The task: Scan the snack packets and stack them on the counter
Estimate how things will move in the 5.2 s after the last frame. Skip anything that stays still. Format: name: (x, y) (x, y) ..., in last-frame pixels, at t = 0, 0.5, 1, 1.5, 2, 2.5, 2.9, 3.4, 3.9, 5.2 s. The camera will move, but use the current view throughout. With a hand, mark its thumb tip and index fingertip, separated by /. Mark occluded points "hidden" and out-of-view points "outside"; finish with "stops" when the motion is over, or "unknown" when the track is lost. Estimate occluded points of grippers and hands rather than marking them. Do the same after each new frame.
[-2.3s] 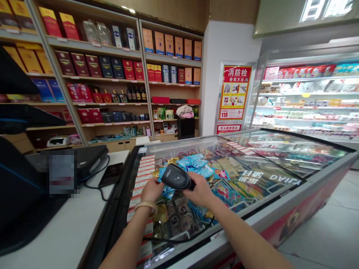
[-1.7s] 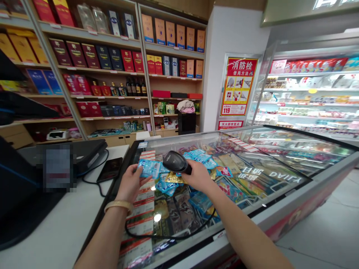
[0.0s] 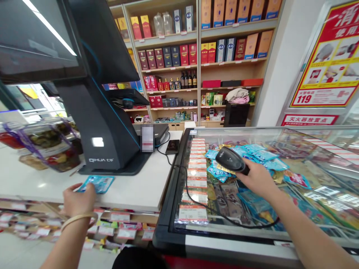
black handheld barcode scanner: (231, 160) (230, 159) (243, 147) (241, 147) (237, 150) (230, 156) (228, 158) (227, 158) (233, 160) (235, 161)
blue snack packet: (212, 155) (212, 155) (212, 155) (212, 152) (206, 151) (202, 145) (202, 146) (202, 146) (191, 138) (87, 182)
right hand: (237, 172)/(233, 166) (237, 171)/(233, 165) (245, 159)/(241, 152) (243, 160)/(239, 153) (241, 164)/(236, 157) (236, 169)/(232, 163) (235, 171)/(232, 165) (235, 171)/(232, 165) (238, 172)/(232, 164) (238, 173)/(235, 167)

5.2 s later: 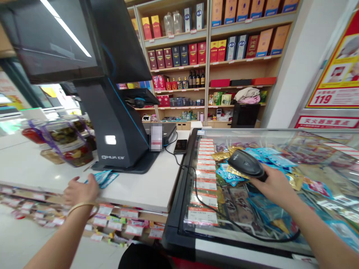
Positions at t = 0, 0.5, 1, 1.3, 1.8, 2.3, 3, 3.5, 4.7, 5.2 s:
black handheld barcode scanner: (246, 164) (251, 154) (252, 152) (251, 152) (249, 154) (235, 171) (232, 176) (232, 177) (246, 165) (245, 162)
gold snack packet: (222, 156) (222, 156) (220, 152) (218, 150) (204, 139) (203, 155) (205, 159) (204, 159) (84, 179) (108, 170)
left hand: (95, 171)/(87, 174) (169, 153)/(165, 142) (219, 153)/(210, 148) (218, 158)/(209, 151) (198, 142)/(194, 141) (203, 146)/(202, 148) (207, 151)/(205, 153) (207, 150)/(205, 153) (87, 170)/(76, 168) unknown
right hand: (249, 176)/(246, 170) (254, 169)/(250, 162) (254, 166)/(250, 157) (253, 166)/(250, 157) (253, 168)/(250, 161) (248, 185)/(240, 179) (243, 188)/(240, 184) (243, 189)/(239, 184) (250, 177)/(246, 172) (251, 175)/(245, 169)

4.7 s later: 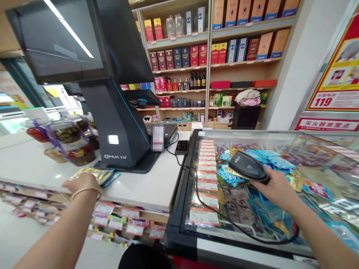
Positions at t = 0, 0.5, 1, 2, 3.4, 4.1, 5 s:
black handheld barcode scanner: (248, 166) (247, 163) (253, 155) (249, 156) (240, 164) (243, 163) (248, 166)
gold snack packet: (90, 176) (108, 171) stops
blue snack packet: (229, 177) (229, 177) (229, 177) (224, 170) (215, 154) (212, 151) (143, 163)
right hand: (252, 178)/(248, 173) (253, 176)/(246, 170) (256, 170)/(251, 161) (254, 171)/(250, 164) (248, 177)/(245, 171) (251, 177)/(245, 169) (252, 177)/(248, 171)

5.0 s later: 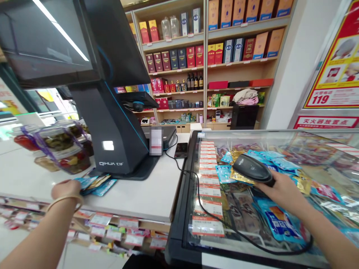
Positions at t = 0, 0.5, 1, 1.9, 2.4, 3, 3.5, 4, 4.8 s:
black handheld barcode scanner: (252, 169) (253, 167) (257, 158) (257, 158) (255, 160) (248, 164) (245, 166) (248, 163) (256, 165)
blue snack packet: (143, 170) (89, 182) hidden hidden hidden hidden hidden hidden hidden
gold snack packet: (242, 178) (242, 178) (242, 178) (230, 162) (210, 147) (216, 153) (220, 156) (217, 153) (73, 183)
right hand: (257, 181)/(253, 174) (258, 179)/(252, 173) (261, 172)/(255, 164) (261, 173)/(256, 165) (261, 175)/(254, 166) (256, 179)/(250, 172) (252, 180)/(249, 174) (256, 178)/(249, 170) (258, 177)/(254, 171)

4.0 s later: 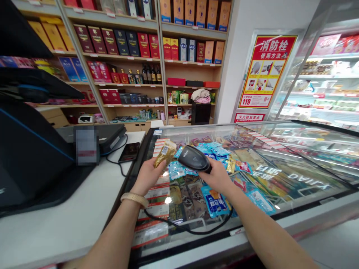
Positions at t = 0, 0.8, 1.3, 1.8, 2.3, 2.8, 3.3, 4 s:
black handheld barcode scanner: (194, 159) (200, 160) (200, 160) (203, 153) (201, 154) (199, 155) (190, 163) (192, 163)
gold snack packet: (165, 153) outside hidden hidden hidden hidden hidden hidden
blue snack packet: (176, 170) (176, 170) (176, 170) (176, 170) (177, 169) (173, 167) (161, 155) (161, 154)
left hand: (169, 160)/(167, 161) outside unknown
right hand: (200, 172)/(195, 165) (201, 171)/(199, 165) (201, 171)/(199, 166) (203, 164)/(200, 156) (202, 166)/(198, 158) (201, 167)/(198, 161) (197, 176)/(193, 170) (197, 175)/(194, 169)

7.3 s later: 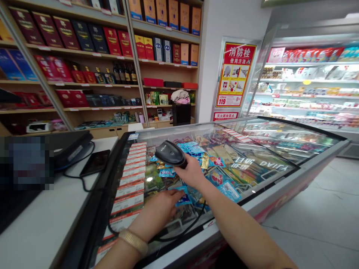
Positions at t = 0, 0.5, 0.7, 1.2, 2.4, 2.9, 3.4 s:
black handheld barcode scanner: (171, 154) (171, 157) (166, 163) (165, 166) (171, 166) (171, 165) (177, 151)
blue snack packet: (182, 197) (135, 167) (133, 166) (131, 165) outside outside outside
left hand: (173, 206)/(185, 197) (138, 168)/(136, 166) (136, 167)/(132, 167) (134, 166)/(132, 166) outside outside (29, 196)/(17, 180)
right hand: (175, 167)/(172, 162) (174, 170)/(171, 164) (172, 176)/(169, 170) (171, 179)/(167, 173) (172, 175)/(172, 172) (172, 176)/(171, 172) (176, 163)/(175, 158)

